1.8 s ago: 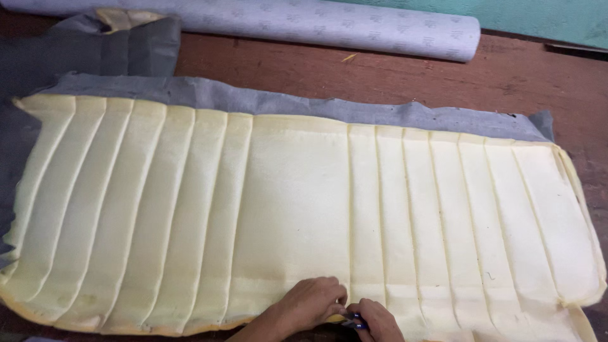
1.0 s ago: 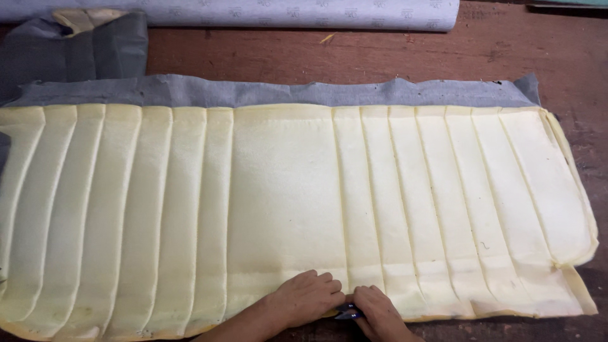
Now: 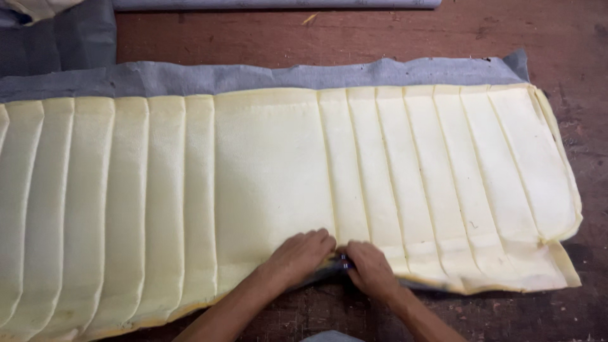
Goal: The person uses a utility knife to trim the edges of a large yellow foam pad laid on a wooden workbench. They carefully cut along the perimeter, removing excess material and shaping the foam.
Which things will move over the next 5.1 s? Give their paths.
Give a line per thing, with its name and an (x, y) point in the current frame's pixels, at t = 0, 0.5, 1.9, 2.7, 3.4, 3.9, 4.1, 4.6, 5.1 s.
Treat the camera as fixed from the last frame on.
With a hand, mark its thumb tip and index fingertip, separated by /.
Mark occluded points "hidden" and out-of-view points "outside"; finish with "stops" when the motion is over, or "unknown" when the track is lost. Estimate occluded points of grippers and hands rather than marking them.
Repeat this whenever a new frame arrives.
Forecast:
large yellow ribbed foam pad with grey fabric cover: (280, 188) (291, 197) (273, 228) (291, 206) (417, 194) (459, 182) (456, 173) (446, 179) (451, 180)
blue thread snips: (343, 260) (377, 209) (402, 336) (466, 335) outside (604, 278) (594, 252) (600, 261) (569, 260)
left hand: (332, 264)/(326, 252) (354, 286)/(349, 283) (365, 309)/(357, 310) (366, 305)/(358, 303) (593, 274)/(569, 257) (556, 246)/(546, 242) (545, 234)/(560, 217) (560, 232)/(556, 228) (563, 227)/(554, 224)
right hand: (346, 264)/(342, 254) (380, 212)/(375, 189) outside/(399, 334) (453, 324)/(457, 322) (596, 273)/(594, 271) (586, 269)/(580, 265) (575, 244)/(581, 236) (581, 248)/(582, 242) (576, 253)/(553, 248)

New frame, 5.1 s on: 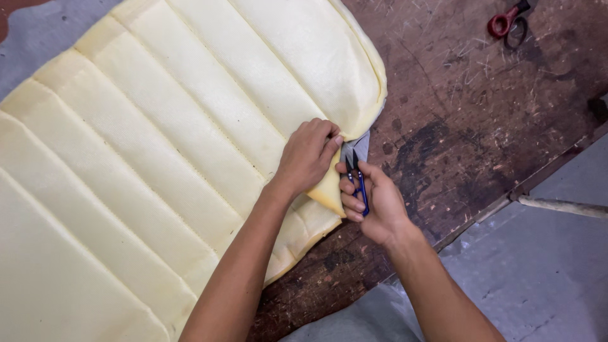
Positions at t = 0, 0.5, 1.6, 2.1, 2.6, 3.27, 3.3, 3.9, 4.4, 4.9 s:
blue thread snips: (357, 178) (354, 170) (356, 173) (372, 175) (343, 172) (342, 168) stops
left hand: (340, 139)/(335, 137) (339, 139)/(334, 136) (337, 136)/(331, 132) (354, 143)/(346, 134) (349, 132)/(342, 133) stops
right hand: (363, 164)/(340, 170) (358, 154)/(341, 162) (363, 159)/(345, 164) (387, 158)/(357, 157) (354, 158)/(337, 160) (356, 152)/(339, 153) (356, 153)/(339, 153) (355, 150)/(340, 152) stops

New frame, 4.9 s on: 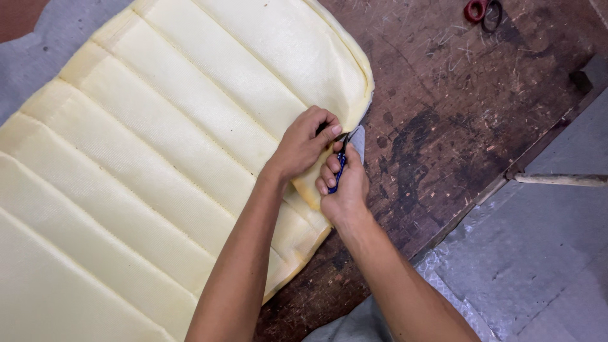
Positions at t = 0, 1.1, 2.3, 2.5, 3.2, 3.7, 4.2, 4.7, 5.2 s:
large yellow ribbed foam pad with grey fabric cover: (166, 166) (163, 167) (155, 170) (153, 172) (157, 172) (154, 173) (155, 170) (157, 165) (158, 163)
right hand: (350, 144)/(337, 148) (351, 146)/(334, 148) (348, 139)/(336, 145) (348, 140)/(335, 145) (350, 137)/(337, 143) (360, 152)/(339, 153) (363, 152)/(340, 152) (349, 140)/(334, 147) (354, 139)/(339, 147)

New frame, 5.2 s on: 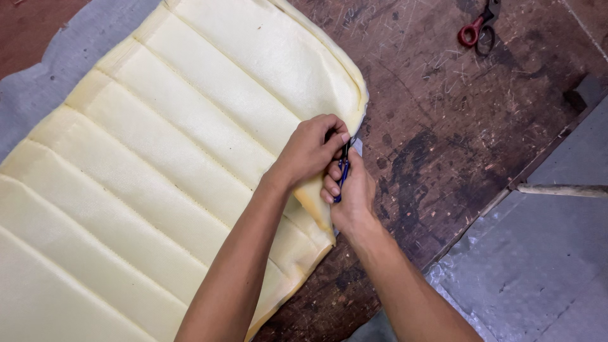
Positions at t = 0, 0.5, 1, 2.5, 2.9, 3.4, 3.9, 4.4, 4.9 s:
large yellow ribbed foam pad with grey fabric cover: (167, 176) (167, 172) (167, 170) (163, 170) (160, 172) (159, 171) (156, 170) (157, 179) (162, 165)
blue thread snips: (342, 171) (343, 167) (343, 165) (344, 159) (343, 155) (343, 154) (346, 157) (386, 127) (378, 126)
left hand: (348, 136)/(343, 139) (347, 134)/(344, 138) (345, 131)/(343, 135) (338, 126)/(339, 131) (337, 127)/(338, 132) (334, 126)/(336, 132) (331, 124)/(331, 129) (347, 137)/(344, 127) (333, 120)/(334, 113)
right hand: (354, 151)/(340, 159) (355, 150)/(340, 157) (355, 149)/(340, 153) (353, 141)/(339, 146) (354, 139)/(339, 145) (353, 136)/(339, 143) (358, 141)/(342, 148) (361, 124)/(362, 122) (362, 124)/(367, 126)

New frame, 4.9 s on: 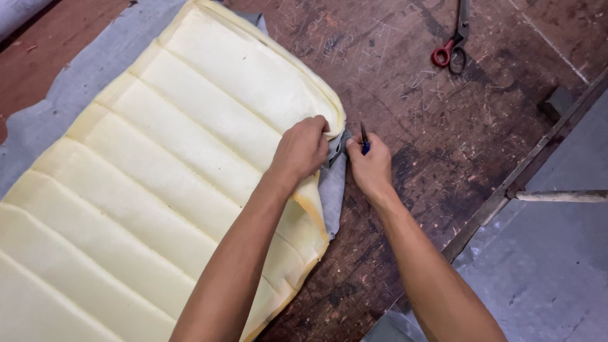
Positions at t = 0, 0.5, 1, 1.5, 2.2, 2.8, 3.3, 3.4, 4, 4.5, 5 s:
large yellow ribbed foam pad with grey fabric cover: (166, 185) (175, 164) (193, 123) (214, 104) (220, 98) stops
blue thread snips: (365, 142) (352, 133) (333, 133) (329, 151) (328, 151) (327, 150) (329, 147) stops
left hand: (322, 138)/(323, 132) (330, 133)/(326, 129) (323, 118)/(325, 113) (321, 120)/(324, 119) stops
right hand: (350, 140)/(355, 142) (336, 135)/(341, 137) (346, 115)/(326, 113) (340, 139)/(324, 138) (339, 140)/(323, 142) (339, 138)/(325, 139) (341, 137)/(324, 135) stops

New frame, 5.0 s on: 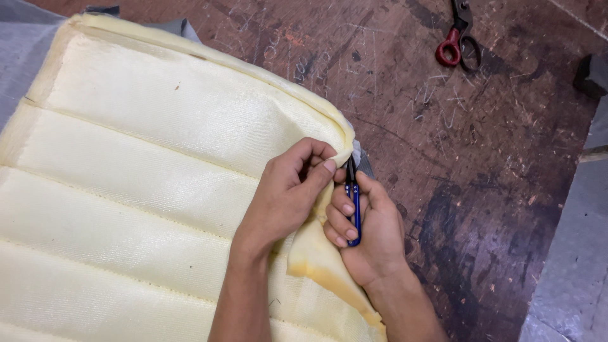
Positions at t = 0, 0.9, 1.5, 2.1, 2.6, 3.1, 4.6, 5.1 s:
large yellow ribbed foam pad with grey fabric cover: (157, 190) (151, 193) (151, 192) (151, 194) (150, 193) (148, 194) (126, 209) (133, 176)
blue thread snips: (352, 198) (355, 194) (355, 190) (354, 188) (351, 186) (349, 180) (368, 196) (348, 162)
left hand: (333, 163)/(337, 163) (329, 161)/(332, 160) (323, 158)/(325, 158) (321, 166)/(325, 166) (310, 163)/(317, 163) (314, 169)/(318, 173) (343, 151)/(326, 132) (317, 120)/(312, 117)
right hand: (363, 174)/(340, 181) (365, 170)/(342, 179) (362, 166)/(343, 177) (362, 161)/(343, 173) (358, 161)/(339, 172) (354, 151)/(339, 164) (391, 182)/(365, 154) (365, 154)/(334, 143)

